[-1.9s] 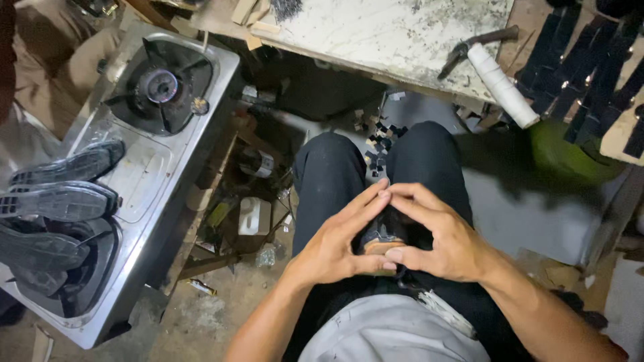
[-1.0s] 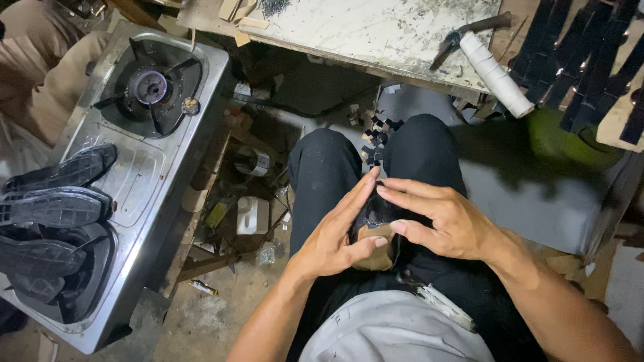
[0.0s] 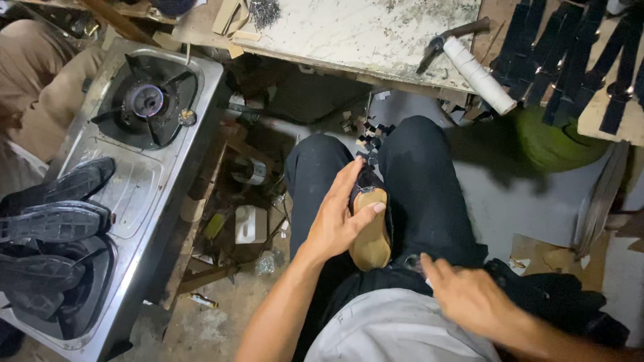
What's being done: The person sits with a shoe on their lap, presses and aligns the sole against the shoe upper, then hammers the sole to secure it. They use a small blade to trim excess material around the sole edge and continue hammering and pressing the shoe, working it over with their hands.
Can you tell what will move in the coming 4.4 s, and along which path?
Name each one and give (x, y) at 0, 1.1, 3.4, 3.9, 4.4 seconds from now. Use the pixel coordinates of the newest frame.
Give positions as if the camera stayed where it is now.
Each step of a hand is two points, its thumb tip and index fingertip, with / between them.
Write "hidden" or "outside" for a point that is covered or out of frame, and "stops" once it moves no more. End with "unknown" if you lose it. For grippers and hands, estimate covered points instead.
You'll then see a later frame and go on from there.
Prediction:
black shoe on a last with tan sole: (370, 223) (402, 210) (364, 261) (376, 277) (407, 272)
pliers with white-wrapped handles: (423, 271) (464, 230) (442, 265) stops
left hand: (379, 208)/(359, 161) (413, 226)/(402, 171) (388, 287)/(340, 221) (391, 305)/(353, 239) (412, 287)/(390, 240)
right hand: (431, 295)/(423, 256) (445, 239)/(453, 246) unknown

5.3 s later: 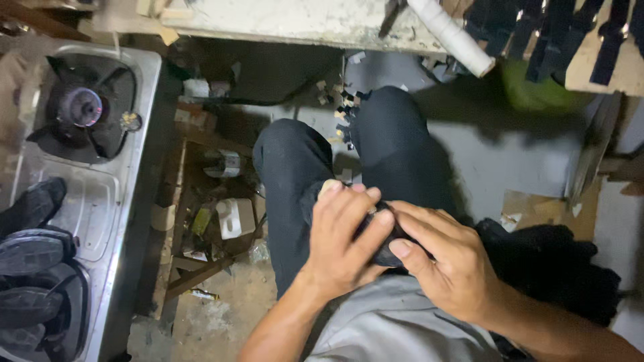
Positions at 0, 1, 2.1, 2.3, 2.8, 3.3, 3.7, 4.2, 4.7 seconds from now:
black shoe on a last with tan sole: (378, 236) (347, 278) (378, 276) (373, 278) (330, 232) (325, 220) (348, 263) (393, 259) (395, 217)
left hand: (394, 252)/(386, 215) (363, 296)/(349, 241) (392, 305)/(386, 256) (384, 298)/(371, 248) (343, 252)/(327, 191) (339, 237)/(323, 178) (354, 282)/(340, 228) (409, 302)/(406, 278) (307, 232)/(263, 176)
right hand: (398, 244)/(396, 212) (374, 299)/(357, 276) (396, 300)/(403, 250) (387, 299)/(386, 244) (357, 246)/(342, 217) (353, 223)/(336, 203) (381, 278)/(367, 236) (417, 313)/(432, 245) (469, 218)/(443, 222)

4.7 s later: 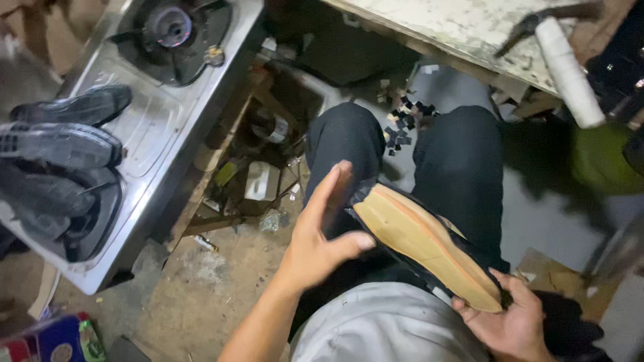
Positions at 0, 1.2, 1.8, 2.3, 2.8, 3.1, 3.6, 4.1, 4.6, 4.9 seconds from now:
black shoe on a last with tan sole: (427, 246) (413, 233) (423, 224) (363, 220) (390, 232) (424, 263) (397, 233) (400, 233) (394, 230) (390, 230)
left hand: (370, 240)/(340, 169) (334, 200)/(339, 184) (306, 192)/(322, 161) (312, 200)/(344, 187) (346, 179)/(375, 180) (366, 211)/(405, 237) (405, 270)/(409, 185) (406, 256)/(414, 196) (394, 249)/(399, 189) (396, 244)/(395, 182)
right hand: (504, 275)/(475, 268) (478, 253)/(443, 246) (488, 253)/(479, 214) (412, 272)/(423, 239) (440, 319)/(465, 233) (438, 328)/(471, 269) (400, 262)/(412, 184) (424, 251)/(421, 192) (404, 259)/(422, 213) (410, 247)/(425, 212)

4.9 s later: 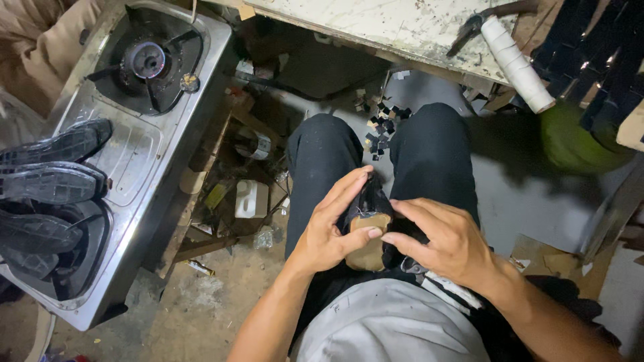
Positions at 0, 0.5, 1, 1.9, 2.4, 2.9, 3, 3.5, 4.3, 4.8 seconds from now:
black shoe on a last with tan sole: (369, 223) (364, 222) (369, 223) (383, 226) (375, 218) (400, 229) (414, 205) (376, 228) (408, 247) (363, 210)
left hand: (377, 236)/(368, 177) (370, 220)/(359, 168) (375, 230)/(365, 177) (399, 248)/(393, 191) (391, 236)/(377, 174) (403, 269)/(383, 217) (346, 221)/(312, 166) (374, 202)/(355, 150) (402, 193)/(398, 196) (313, 167)/(322, 150)
right hand: (391, 237)/(400, 202) (394, 229)/(399, 185) (407, 219)/(405, 202) (407, 237)/(396, 213) (419, 225)/(412, 191) (445, 243)/(412, 219) (440, 240)/(411, 223) (427, 216)/(418, 192) (430, 180)/(437, 175) (428, 220)/(406, 196)

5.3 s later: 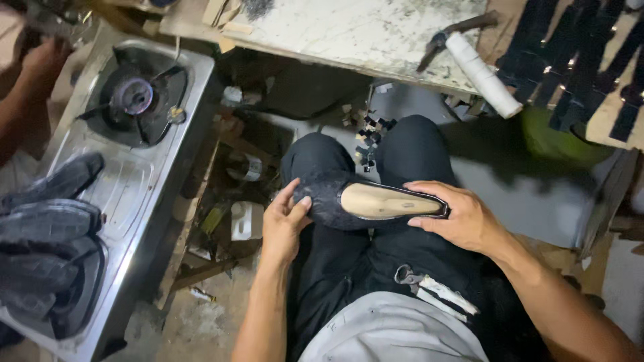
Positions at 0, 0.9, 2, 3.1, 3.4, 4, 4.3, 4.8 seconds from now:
black shoe on a last with tan sole: (367, 201) (400, 224) (379, 318) (380, 322) (378, 318) (364, 278) (345, 251) (350, 245)
left hand: (308, 199)/(300, 179) (406, 273)/(388, 182) (397, 343)/(394, 328) (398, 340)/(393, 328) (396, 332)/(393, 324) (378, 301)/(381, 290) (354, 245)/(358, 237) (371, 238)/(396, 232)
right hand: (421, 226)/(417, 189) (426, 272)/(431, 186) outside/(395, 330) outside/(399, 339) outside/(399, 336) (335, 72)/(337, 59) outside outside

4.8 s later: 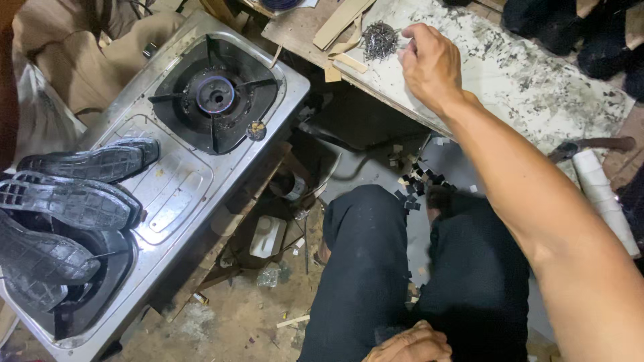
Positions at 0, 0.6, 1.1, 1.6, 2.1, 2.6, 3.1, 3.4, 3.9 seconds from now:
black shoe on a last with tan sole: (402, 339) outside outside outside outside outside outside outside outside
small metal nail: hidden (459, 157) outside outside outside outside outside outside hidden
left hand: (431, 343)/(460, 346) outside outside outside outside outside outside outside outside
right hand: (398, 41)/(398, 25) (469, 164)/(460, 154) outside outside outside outside outside outside outside

